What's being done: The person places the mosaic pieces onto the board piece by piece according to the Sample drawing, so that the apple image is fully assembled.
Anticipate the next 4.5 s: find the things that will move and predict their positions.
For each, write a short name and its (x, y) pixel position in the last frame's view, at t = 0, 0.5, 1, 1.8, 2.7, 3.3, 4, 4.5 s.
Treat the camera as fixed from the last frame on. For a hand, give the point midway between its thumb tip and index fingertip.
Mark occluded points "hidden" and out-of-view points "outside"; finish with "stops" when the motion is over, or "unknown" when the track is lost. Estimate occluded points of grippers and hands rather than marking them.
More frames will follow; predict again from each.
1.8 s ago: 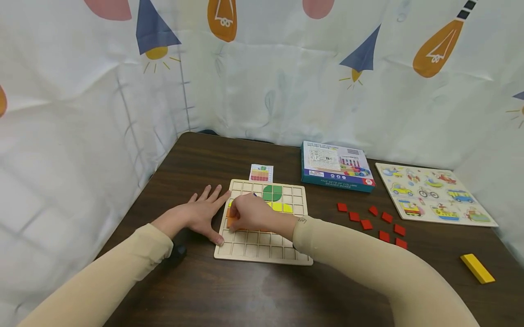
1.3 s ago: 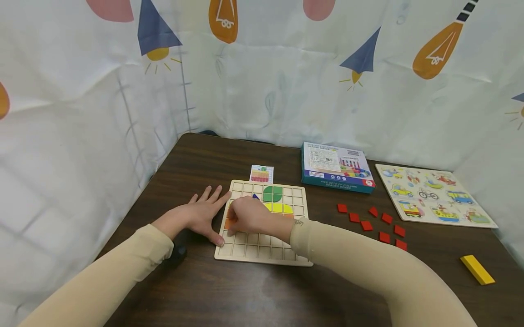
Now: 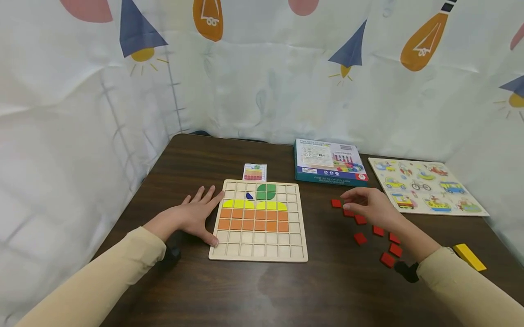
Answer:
red square tile: (360, 238) (360, 238) (360, 238) (319, 223) (226, 232) (221, 236) stops
right hand: (337, 205) (353, 238) (353, 242) (313, 224) (219, 233) (216, 236) (217, 236) (221, 231)

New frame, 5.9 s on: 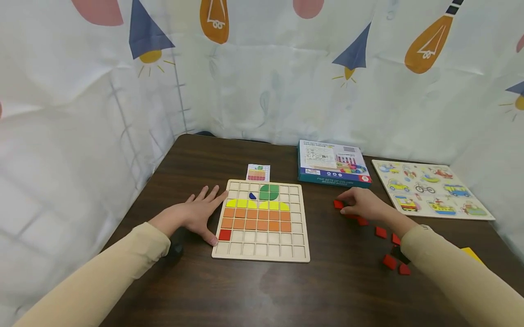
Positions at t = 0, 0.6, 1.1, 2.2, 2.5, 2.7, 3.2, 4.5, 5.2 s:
red square tile: (338, 204) (337, 207) (299, 207) (237, 236) stops
red square tile: (349, 213) (349, 213) (349, 213) (349, 213) (349, 213) (349, 213) (349, 213) (349, 212) (300, 213)
right hand: (332, 207) (332, 210) (294, 211) (229, 236) (229, 237) (229, 236) (250, 221) (342, 215) (296, 216)

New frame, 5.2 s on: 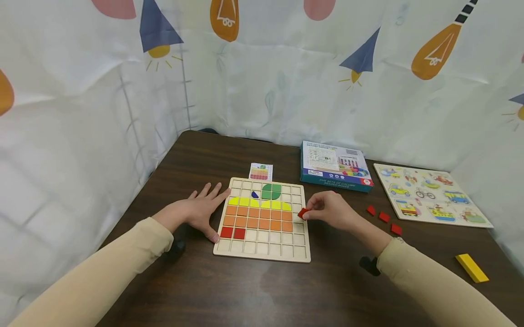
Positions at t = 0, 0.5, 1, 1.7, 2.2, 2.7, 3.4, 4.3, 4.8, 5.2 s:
red square tile: (303, 213) (258, 230) (251, 234) stops
red square tile: (364, 224) (364, 224) (364, 224) (364, 224) (364, 224) (364, 224) (364, 224) (364, 224) (358, 221) (325, 218)
red quarter-circle tile: (371, 210) (371, 210) (371, 210) (371, 210) hidden hidden (370, 209) (350, 215) stops
right hand: (298, 216) (253, 232) (243, 236) (247, 232) (311, 203) (357, 206) (366, 213) (357, 227) (353, 224) (320, 219)

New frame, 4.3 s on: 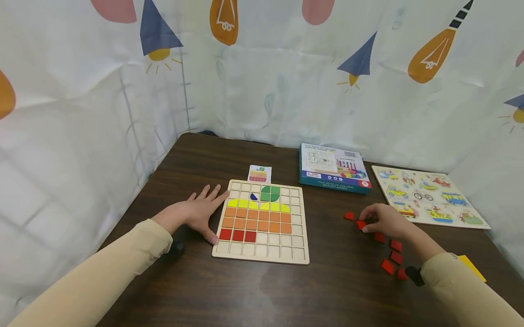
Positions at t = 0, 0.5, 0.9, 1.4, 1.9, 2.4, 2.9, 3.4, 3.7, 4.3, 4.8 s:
red square tile: (362, 225) (357, 222) (324, 219) (277, 233) (263, 237) stops
right hand: (356, 228) (351, 225) (319, 220) (271, 233) (255, 237) (254, 238) (256, 237) (307, 212) (348, 204) (379, 221) (377, 222)

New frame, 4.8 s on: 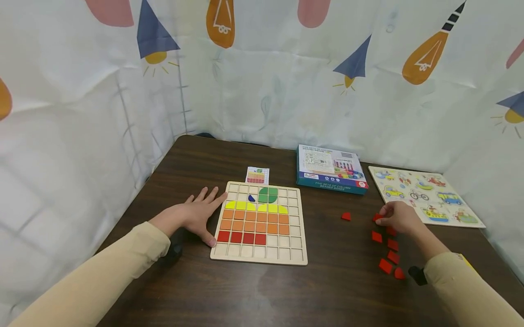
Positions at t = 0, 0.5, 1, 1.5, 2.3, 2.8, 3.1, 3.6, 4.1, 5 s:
red square tile: (378, 218) (334, 212) (280, 235) (273, 239) stops
red square tile: (392, 232) (392, 232) (392, 232) (392, 232) (392, 232) (392, 232) (392, 232) (391, 229) (388, 223) (288, 236)
right hand: (374, 222) (328, 214) (274, 235) (265, 240) (275, 234) (333, 219) (371, 222) (387, 231) (382, 227) (283, 237)

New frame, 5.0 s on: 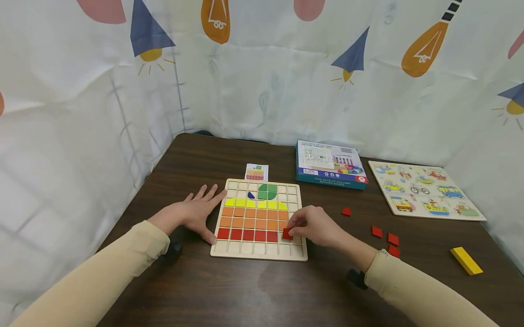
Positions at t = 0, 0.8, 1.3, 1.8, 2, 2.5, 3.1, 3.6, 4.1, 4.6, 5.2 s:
red quarter-circle tile: (346, 212) (346, 212) (346, 212) (346, 212) (346, 212) (344, 212) (340, 213) (296, 209) (256, 220) (221, 242) (218, 246)
right hand: (282, 234) (276, 238) (283, 235) (327, 215) (339, 210) (338, 214) (333, 217) (288, 215) (248, 224) (215, 244) (212, 247)

